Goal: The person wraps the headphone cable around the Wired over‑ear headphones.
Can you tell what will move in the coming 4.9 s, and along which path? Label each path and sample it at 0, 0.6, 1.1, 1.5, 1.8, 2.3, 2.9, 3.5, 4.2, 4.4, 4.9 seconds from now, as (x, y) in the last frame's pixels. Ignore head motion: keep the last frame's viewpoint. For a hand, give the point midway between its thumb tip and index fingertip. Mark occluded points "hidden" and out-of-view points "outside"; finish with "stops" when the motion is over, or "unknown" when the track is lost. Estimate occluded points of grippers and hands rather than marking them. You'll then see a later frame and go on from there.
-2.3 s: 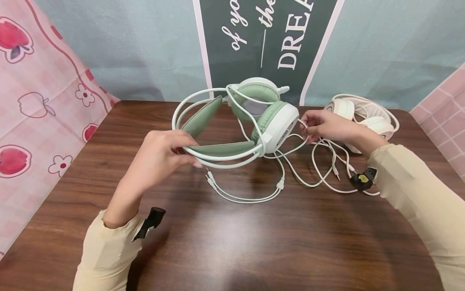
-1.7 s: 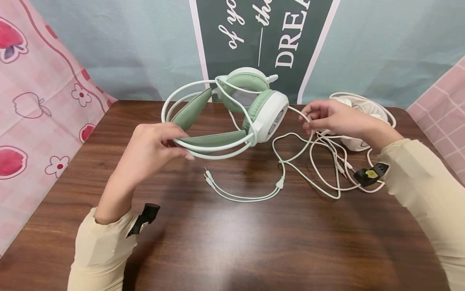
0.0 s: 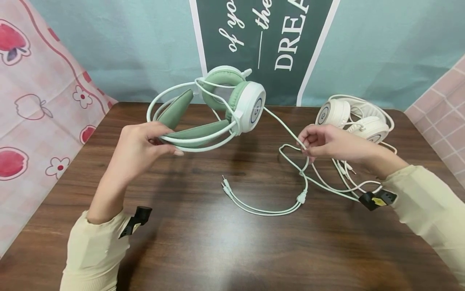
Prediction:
mint green wired over-ear headphones: (213, 111) (210, 89) (207, 98) (211, 106) (210, 106) (210, 108) (198, 111) (191, 117) (185, 124) (182, 126) (179, 136)
left hand: (180, 146) (184, 131) (196, 136) (199, 142) (199, 142) (198, 142) (178, 148) (168, 156) (160, 160) (154, 162) (153, 167)
right hand: (309, 150) (301, 161) (298, 164) (298, 155) (295, 154) (286, 170) (292, 131) (295, 125) (320, 112) (338, 100) (355, 89)

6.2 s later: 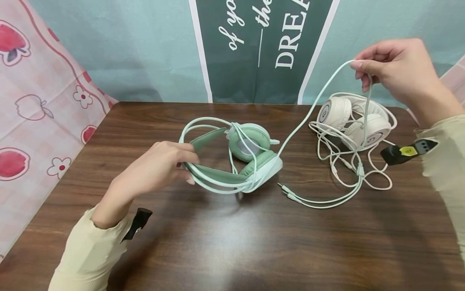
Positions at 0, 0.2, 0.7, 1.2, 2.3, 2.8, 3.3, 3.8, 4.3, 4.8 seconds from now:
mint green wired over-ear headphones: (236, 155) (243, 158) (252, 159) (255, 165) (278, 185) (273, 165) (259, 136) (240, 119) (229, 109) (216, 103)
left hand: (198, 181) (201, 183) (209, 184) (211, 188) (218, 201) (214, 188) (211, 171) (199, 158) (190, 150) (181, 145)
right hand: (360, 62) (355, 58) (339, 49) (321, 56) (285, 113) (295, 128) (302, 127) (302, 130) (309, 135) (312, 140)

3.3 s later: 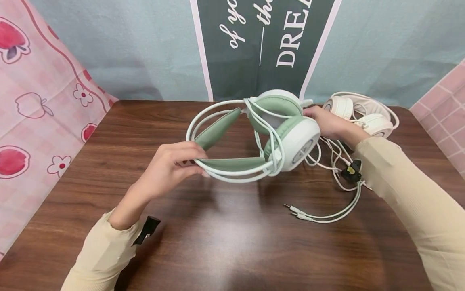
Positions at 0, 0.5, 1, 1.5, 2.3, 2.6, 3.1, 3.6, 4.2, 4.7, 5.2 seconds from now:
mint green wired over-ear headphones: (260, 136) (241, 118) (230, 108) (216, 102) (223, 96) (224, 101) (225, 102) (225, 106) (222, 104) (217, 101) (209, 105)
left hand: (211, 171) (200, 158) (191, 150) (181, 145) (198, 137) (208, 138) (214, 139) (213, 142) (210, 140) (204, 137) (198, 139)
right hand: (303, 126) (303, 130) (310, 135) (313, 140) (298, 161) (297, 158) (293, 163) (295, 157) (295, 145) (288, 145) (298, 152)

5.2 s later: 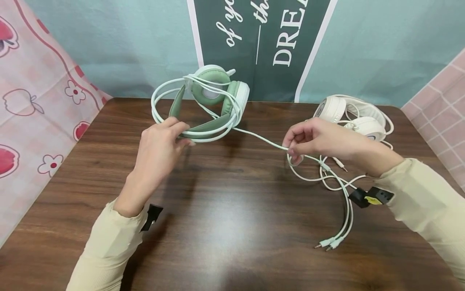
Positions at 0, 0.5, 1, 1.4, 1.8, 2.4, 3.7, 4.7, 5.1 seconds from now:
mint green wired over-ear headphones: (206, 103) (210, 109) (215, 118) (212, 117) (210, 116) (223, 132) (224, 155) (222, 156) (228, 160)
left hand: (195, 138) (194, 143) (193, 153) (193, 151) (194, 150) (194, 167) (178, 184) (178, 184) (184, 186)
right hand: (294, 151) (306, 137) (305, 121) (296, 136) (292, 144) (289, 118) (301, 104) (309, 88) (309, 85)

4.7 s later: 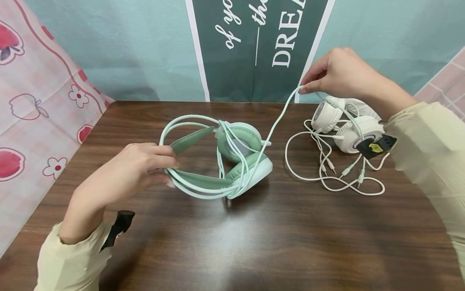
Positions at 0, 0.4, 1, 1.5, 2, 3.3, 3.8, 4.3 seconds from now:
mint green wired over-ear headphones: (222, 157) (228, 161) (244, 165) (256, 170) (265, 171) (277, 152) (266, 135) (250, 111)
left hand: (179, 184) (184, 186) (198, 187) (208, 189) (216, 191) (215, 173) (208, 165) (199, 151)
right hand: (307, 88) (307, 85) (298, 84) (287, 88) (279, 100) (292, 117) unknown

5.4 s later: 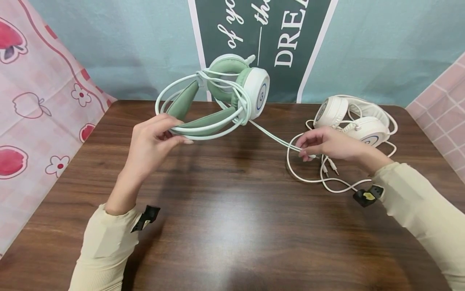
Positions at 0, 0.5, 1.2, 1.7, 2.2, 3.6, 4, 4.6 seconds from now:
mint green wired over-ear headphones: hidden (220, 100) (222, 114) (233, 122) (247, 132) (250, 144) (247, 145) (245, 147)

